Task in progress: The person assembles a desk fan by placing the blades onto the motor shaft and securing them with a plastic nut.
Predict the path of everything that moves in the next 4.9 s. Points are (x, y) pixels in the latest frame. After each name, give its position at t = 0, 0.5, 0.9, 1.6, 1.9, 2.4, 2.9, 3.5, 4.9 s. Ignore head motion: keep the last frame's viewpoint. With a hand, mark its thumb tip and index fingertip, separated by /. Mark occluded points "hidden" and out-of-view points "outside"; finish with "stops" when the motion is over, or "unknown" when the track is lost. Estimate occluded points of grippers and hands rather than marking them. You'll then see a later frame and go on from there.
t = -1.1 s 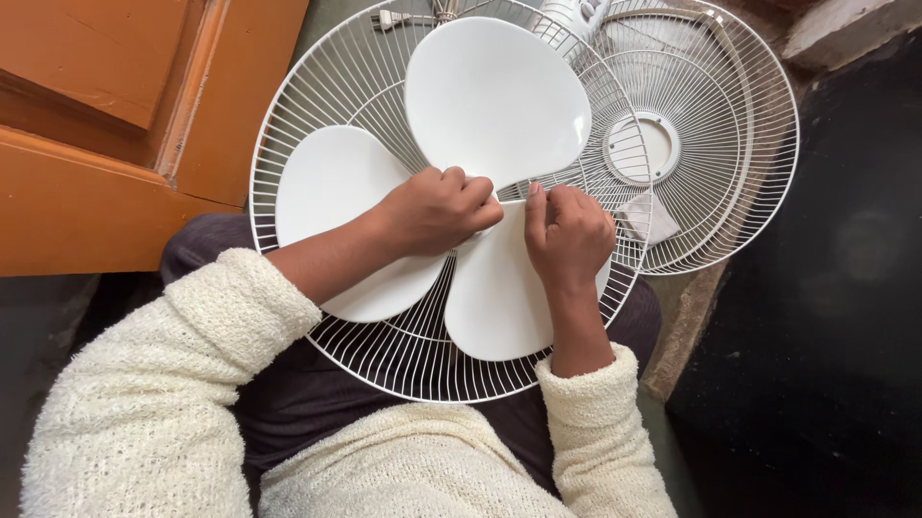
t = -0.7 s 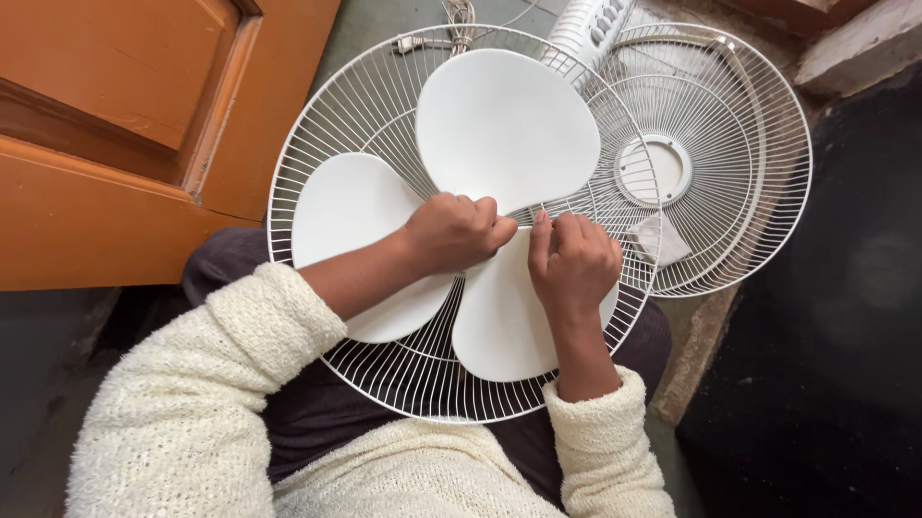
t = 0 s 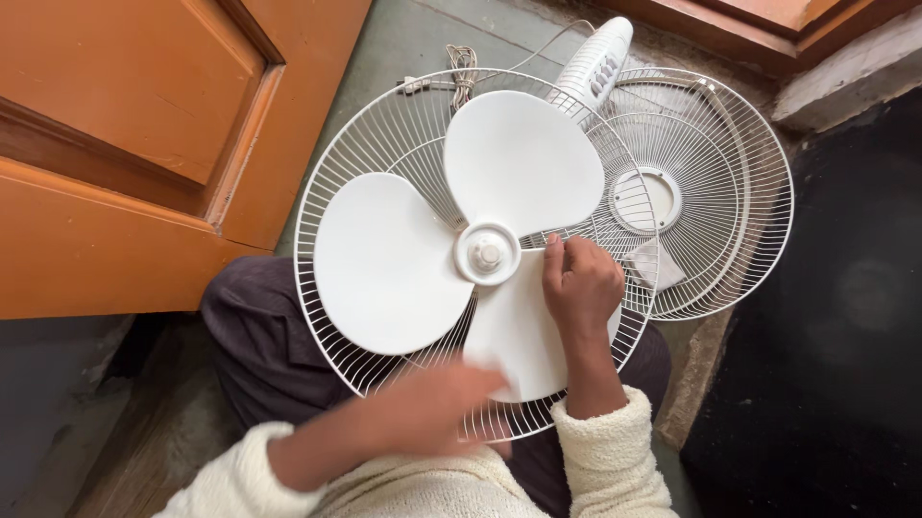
white desk fan with blades and rear grille: (487, 253) (487, 248) (486, 246) (471, 236) (466, 228) (467, 206) (492, 114) (485, 70) (484, 19)
right hand: (554, 238)/(563, 264) (554, 235)/(562, 250) (542, 240)/(556, 237) (556, 332)/(597, 310) (569, 328)/(603, 307) (570, 336)/(595, 287) (591, 248)/(611, 203) (578, 193)/(591, 172) (535, 162)/(533, 159)

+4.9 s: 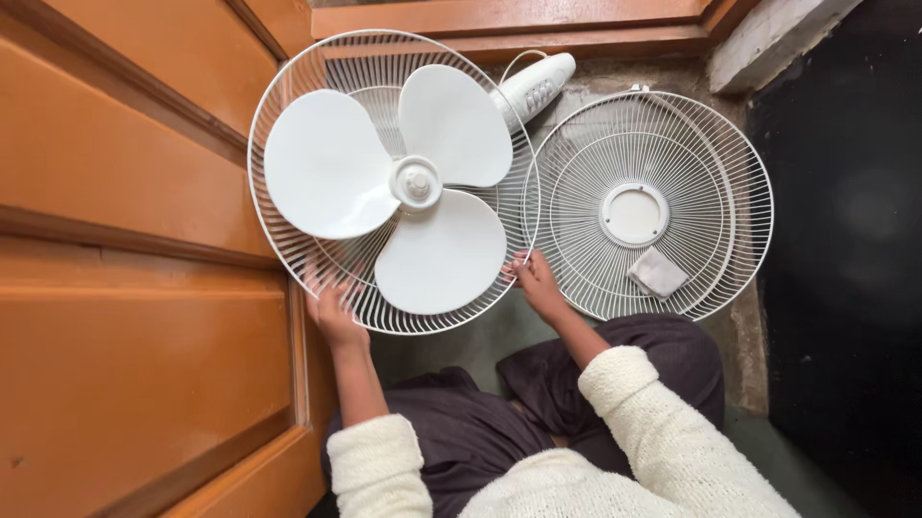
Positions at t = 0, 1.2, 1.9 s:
white desk fan with blades and rear grille: (412, 184) (420, 176) (436, 137)
left hand: (337, 286)/(311, 256) (312, 265)/(312, 253) (317, 194)/(306, 176)
right hand: (514, 260)/(511, 255) (504, 57)/(509, 80) (531, 12)/(539, 27)

